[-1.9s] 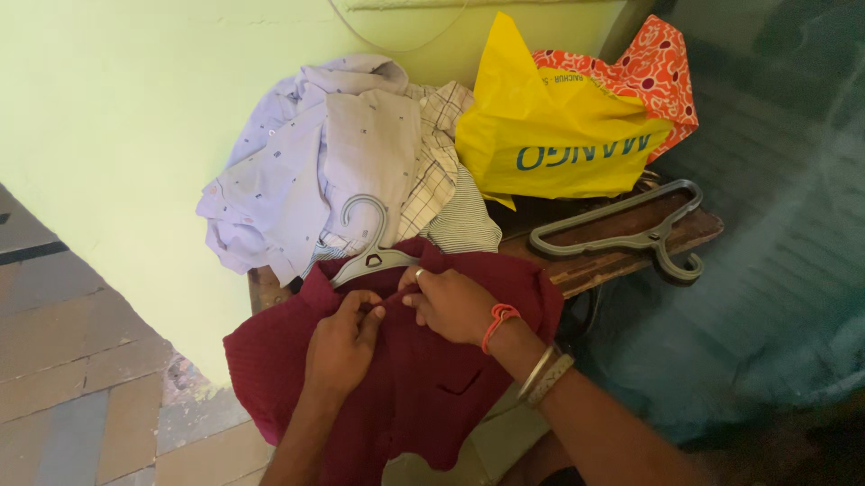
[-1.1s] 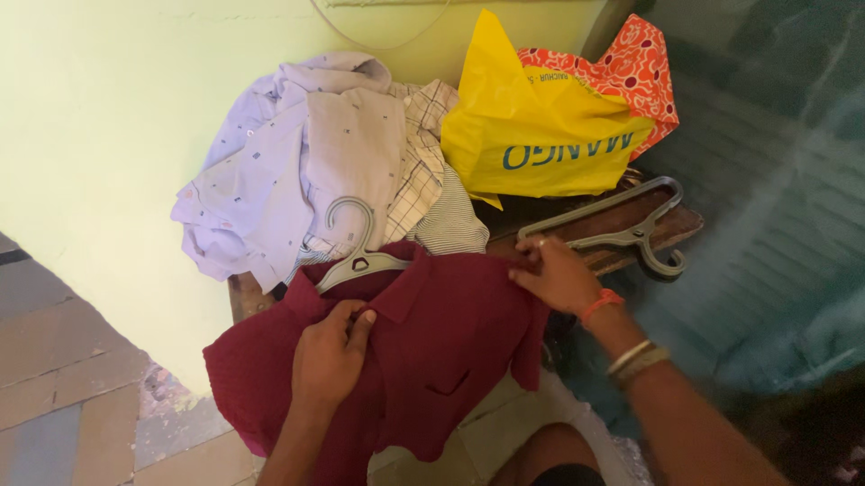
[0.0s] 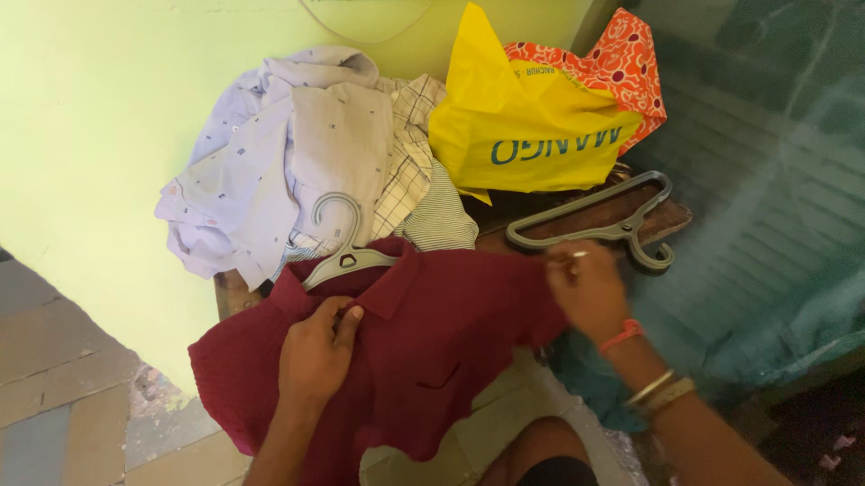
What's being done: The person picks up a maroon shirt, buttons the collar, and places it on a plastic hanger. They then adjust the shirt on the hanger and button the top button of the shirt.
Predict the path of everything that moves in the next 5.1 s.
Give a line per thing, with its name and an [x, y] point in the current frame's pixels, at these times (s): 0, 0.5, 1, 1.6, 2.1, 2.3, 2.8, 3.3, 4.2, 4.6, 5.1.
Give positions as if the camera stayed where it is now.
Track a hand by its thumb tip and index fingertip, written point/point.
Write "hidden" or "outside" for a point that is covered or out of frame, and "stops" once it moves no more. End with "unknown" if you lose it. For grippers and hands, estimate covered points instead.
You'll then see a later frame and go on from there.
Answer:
left hand: [356, 308]/[350, 301] [356, 309]/[349, 302] [298, 324]/[290, 311] [195, 356]/[200, 351] [192, 363]/[181, 353] [208, 354]/[205, 350] [224, 334]/[206, 315] [226, 324]/[222, 316] [258, 347]/[253, 338] [278, 322]/[268, 303] [281, 329]/[278, 318]
right hand: [551, 267]/[553, 252] [443, 261]/[452, 255] [448, 263]/[459, 255] [446, 262]/[457, 254] [447, 260]/[458, 252] [447, 260]/[458, 254] [447, 261]/[457, 253] [470, 240]/[461, 249] [451, 255]/[460, 253] stops

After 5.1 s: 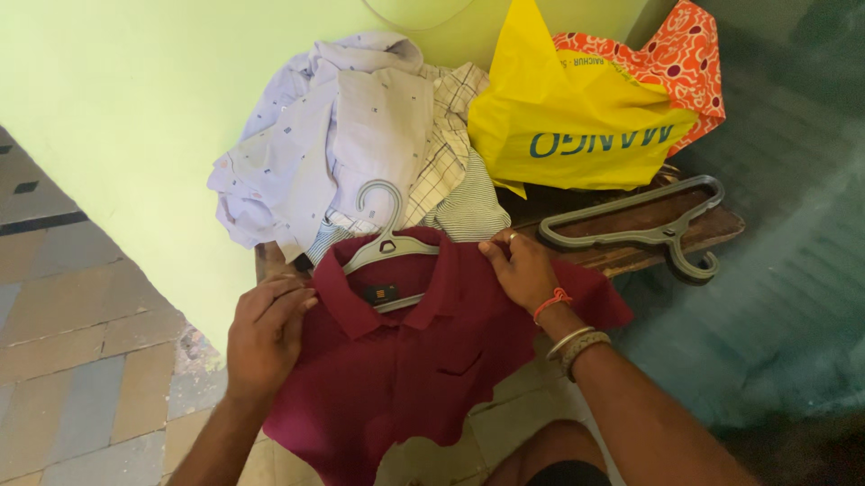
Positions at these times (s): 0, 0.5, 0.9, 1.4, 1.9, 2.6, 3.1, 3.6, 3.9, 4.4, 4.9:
left hand: [312, 300]/[310, 289] [437, 328]/[418, 279] [425, 311]/[415, 293] [426, 316]/[416, 293] [414, 320]/[417, 292] [406, 319]/[415, 290] stops
right hand: [483, 245]/[491, 246] [484, 246]/[493, 248] [483, 252]/[497, 245] [472, 294]/[474, 283] [473, 311]/[477, 305] [477, 316]/[486, 313] [502, 320]/[503, 315] [502, 322]/[502, 316] [481, 323]/[490, 308] [416, 295]/[408, 281] [406, 311]/[406, 292]

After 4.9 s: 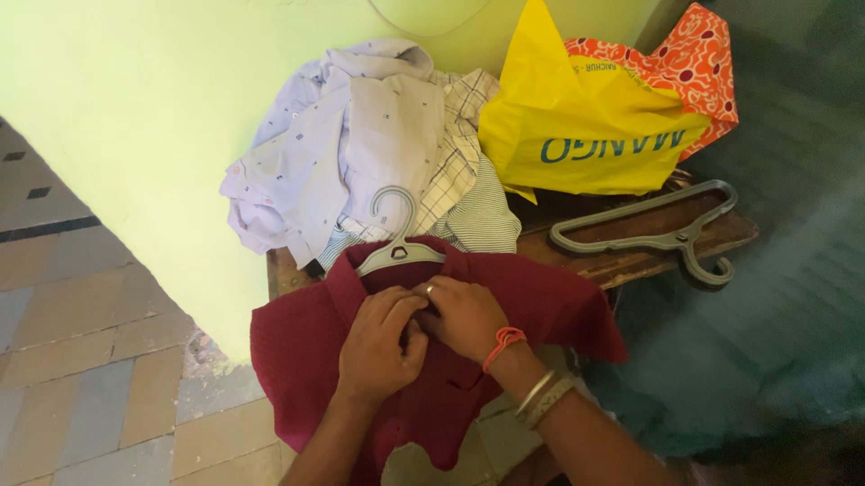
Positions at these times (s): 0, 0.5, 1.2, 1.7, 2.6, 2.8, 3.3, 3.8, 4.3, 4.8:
left hand: [417, 327]/[421, 299] [387, 288]/[366, 276] [377, 312]/[373, 280] [369, 324]/[390, 287] [396, 318]/[385, 309] [391, 307]/[380, 301] [407, 324]/[389, 294] [408, 317]/[395, 309] stops
right hand: [417, 316]/[416, 298] [407, 313]/[418, 298] [407, 314]/[418, 301] [417, 309]/[419, 297] [424, 305]/[421, 290] [411, 316]/[412, 298] [412, 315]/[411, 301] [434, 316]/[447, 306] [399, 381]/[413, 374] [424, 395]/[429, 385]

